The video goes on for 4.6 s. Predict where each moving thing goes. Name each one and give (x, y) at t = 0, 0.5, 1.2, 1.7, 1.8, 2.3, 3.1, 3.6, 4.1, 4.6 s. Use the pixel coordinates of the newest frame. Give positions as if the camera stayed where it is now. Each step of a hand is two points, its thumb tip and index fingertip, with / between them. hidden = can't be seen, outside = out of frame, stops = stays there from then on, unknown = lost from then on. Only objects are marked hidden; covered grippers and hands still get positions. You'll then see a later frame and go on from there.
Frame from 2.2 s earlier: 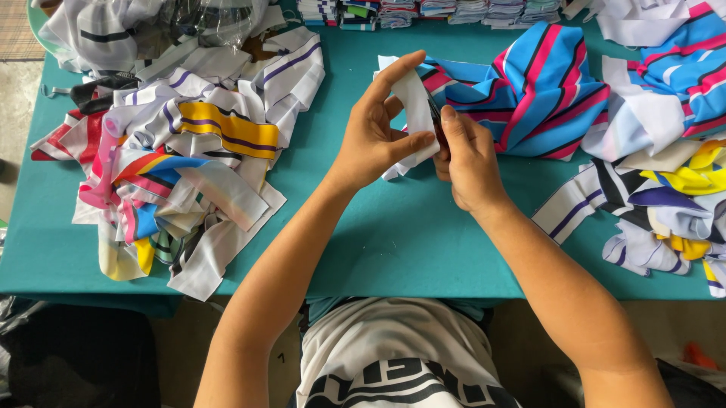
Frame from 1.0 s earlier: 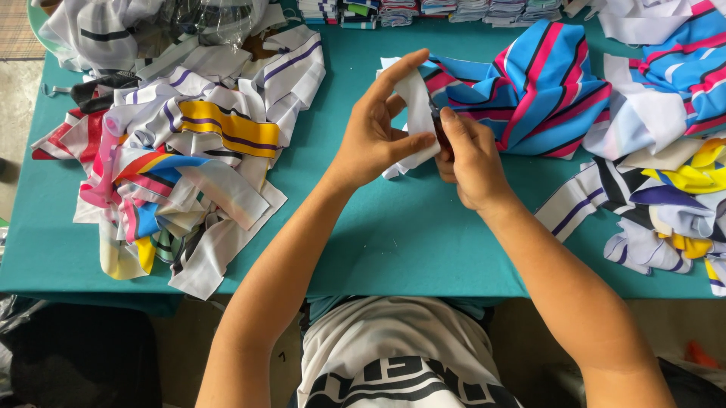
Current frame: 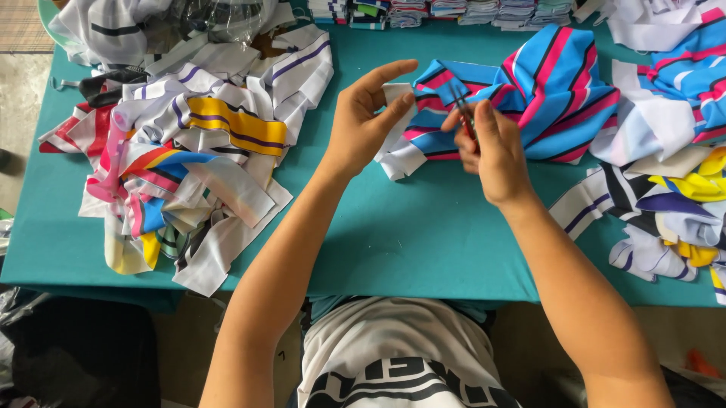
white fabric strip: (397, 136) (409, 117) (413, 115) (414, 114) (414, 114) (417, 114) (395, 151) (423, 136) (460, 129) hidden
red and green thread snips: (464, 111) (440, 131) (440, 124) (439, 123) (440, 123) (442, 126) (482, 111) (442, 116) (490, 94) (665, 11)
left hand: (414, 96)/(416, 65) (431, 125)/(430, 67) (437, 127)/(432, 60) (438, 126)/(429, 59) (437, 126)/(430, 59) (441, 130)/(435, 63) (420, 124)/(386, 66) (419, 135)/(433, 119) (444, 127)/(421, 59) (437, 115)/(414, 140)
right hand: (481, 104)/(447, 129) (453, 117)/(436, 159) (452, 116)/(445, 154) (450, 118)/(449, 154) (450, 116)/(451, 154) (451, 113)/(445, 150) (463, 105)/(469, 119) (432, 124)/(428, 114) (465, 108)/(466, 118) (618, 8)/(641, 17)

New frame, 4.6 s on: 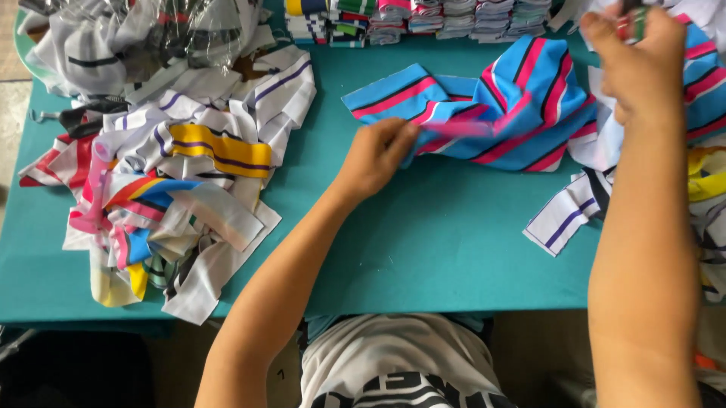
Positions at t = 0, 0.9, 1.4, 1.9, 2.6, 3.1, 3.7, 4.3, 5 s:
blue and pink striped fabric piece: (488, 109) (428, 92) (421, 93) (447, 97) (356, 143) (372, 173) (364, 166) (352, 156) (347, 146)
red and green thread snips: (631, 17) (504, 85) (539, 42) (444, 110) (446, 107) (453, 180) (466, 115) (458, 109) (463, 114)
left hand: (417, 128)/(396, 152) (389, 110)/(375, 75) (396, 115)/(376, 139) (374, 102)/(375, 114) (259, 84)/(257, 92) (380, 98)/(377, 104) (416, 133)/(398, 142) (407, 147)/(408, 135) (409, 138)/(424, 134)
right hand: (586, 16)/(608, 23) (486, 91)/(490, 90) (517, 50)/(512, 50) (406, 143)/(411, 124) (418, 129)/(415, 134) (452, 203)/(456, 209) (443, 149)/(434, 149) (429, 136)/(430, 128) (459, 119)/(456, 125)

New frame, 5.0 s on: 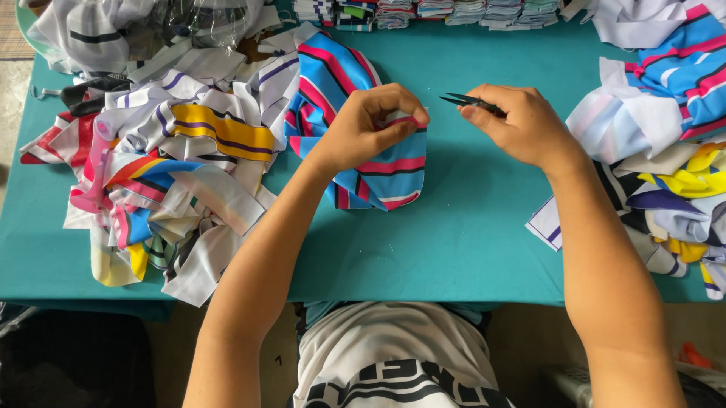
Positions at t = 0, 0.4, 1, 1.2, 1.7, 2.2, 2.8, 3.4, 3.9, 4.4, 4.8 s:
red and green thread snips: (471, 103) (449, 120) (446, 120) (446, 120) (453, 115) (448, 108) (454, 117) (448, 125) stops
left hand: (415, 125)/(430, 120) (419, 132)/(434, 116) (424, 141)/(437, 111) (422, 139)/(437, 118) (429, 130)/(438, 106) (425, 138)/(432, 120) (422, 137)/(432, 122) (422, 141)/(436, 122) stops
right hand: (467, 107)/(464, 114) (452, 108)/(458, 123) (445, 107)/(451, 123) (443, 108)/(452, 125) (424, 134)/(433, 128) (429, 133)/(444, 134) (462, 95)/(456, 131) (445, 112)/(446, 132) (443, 112)/(446, 132) (445, 107)/(449, 130) (447, 106)/(451, 128)

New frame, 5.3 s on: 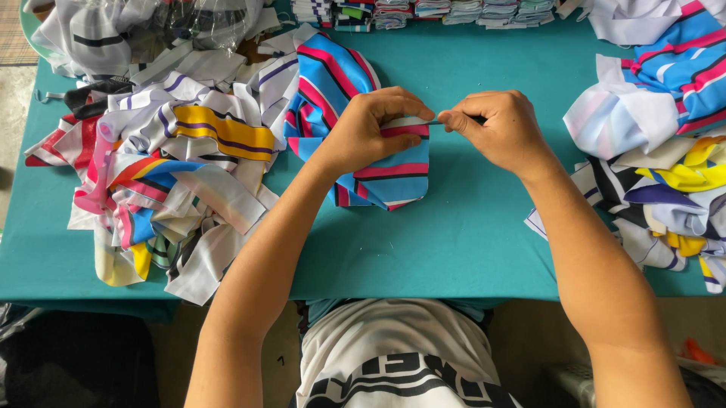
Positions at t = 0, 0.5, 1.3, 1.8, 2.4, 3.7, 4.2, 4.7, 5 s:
blue and pink striped fabric piece: (352, 130) (353, 131) (353, 131) (353, 132) (352, 132) (353, 130) (352, 125) (422, 116) (392, 123)
red and green thread snips: (445, 121) (446, 120) (445, 123) (444, 121) (443, 121) (450, 128) (464, 102) (525, 58) (468, 122)
left hand: (420, 139)/(434, 117) (419, 138)/(435, 115) (419, 139)/(433, 120) (419, 141)/(436, 118) (421, 142)/(437, 115) (420, 131)/(431, 105) (425, 130)/(425, 80) (434, 147)/(412, 154) (396, 85)/(390, 105)
right hand: (440, 106)/(445, 127) (442, 104)/(447, 126) (440, 109)/(448, 130) (439, 107)/(444, 129) (439, 106)/(446, 127) (438, 127)/(450, 140) (444, 119)/(446, 115) (491, 83)/(490, 68) (437, 132)/(454, 141)

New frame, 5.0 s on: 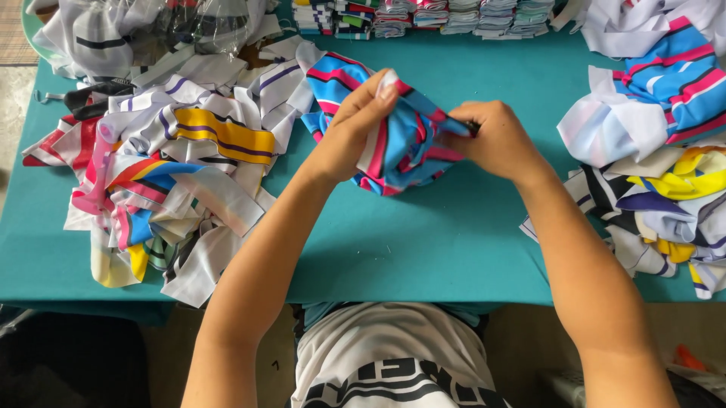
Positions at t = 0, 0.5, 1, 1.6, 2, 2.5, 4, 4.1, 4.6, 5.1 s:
blue and pink striped fabric piece: (391, 127) (431, 125) (454, 112) (423, 109) (425, 108) (423, 119) (426, 107) (425, 113) (420, 138) (404, 120)
red and green thread snips: (465, 127) (529, 110) (619, 53) (538, 100) (559, 78) (554, 65) (538, 78) (545, 75) (483, 110) (433, 154)
left hand: (396, 90)/(390, 109) (362, 60)/(368, 79) (333, 49)/(345, 60) (358, 106)/(319, 129) (355, 116)/(313, 122) (329, 47)/(329, 72) (352, 89)/(358, 86) (356, 91)/(353, 102) (375, 144)/(356, 146) (347, 90)/(378, 70)
right hand: (435, 136)/(452, 146) (502, 167)/(516, 151) (575, 125)/(578, 71) (510, 122)/(540, 124) (526, 78)/(551, 87) (525, 91)/(548, 103) (523, 79)/(517, 56) (540, 68)/(557, 31) (475, 114)/(471, 100) (423, 158)/(418, 147)

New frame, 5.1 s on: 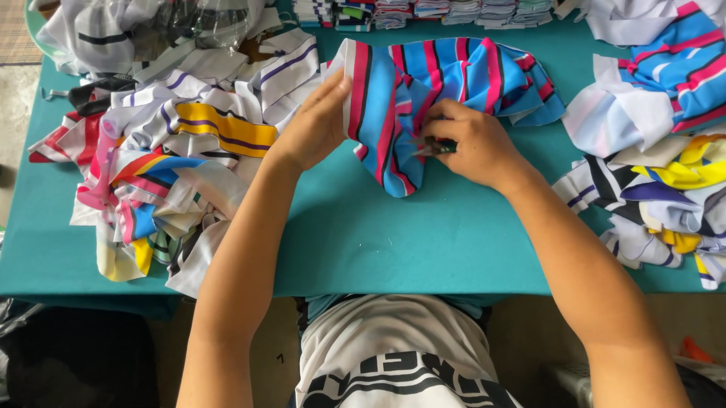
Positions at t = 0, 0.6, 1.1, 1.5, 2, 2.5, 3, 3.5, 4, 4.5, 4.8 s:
blue and pink striped fabric piece: (406, 113) (426, 116) (425, 105) (421, 102) (451, 82) (457, 88) (455, 102) (443, 85) (434, 80) (432, 87) (439, 77)
red and green thread snips: (436, 147) (482, 94) (489, 94) (477, 99) (594, 50) (595, 50) (562, 54) (458, 94) (421, 130) (454, 126) (502, 99)
left hand: (348, 82)/(379, 63) (388, 134)/(362, 132) (390, 118)/(384, 98) (381, 108)/(384, 98) (377, 109)/(376, 80) (380, 108)/(319, 31) (396, 127)/(370, 52) (389, 115)/(348, 44) (384, 113)/(332, 42) (395, 126)/(353, 43) (394, 124)/(358, 47)
right hand: (425, 152)/(420, 141) (475, 89)/(461, 82) (471, 83)/(459, 85) (469, 87)/(472, 63) (592, 46)/(584, 41) (585, 53)/(574, 34) (539, 68)/(554, 31) (449, 100)/(439, 96) (425, 114)/(407, 143) (451, 96)/(430, 111) (501, 76)/(478, 84)

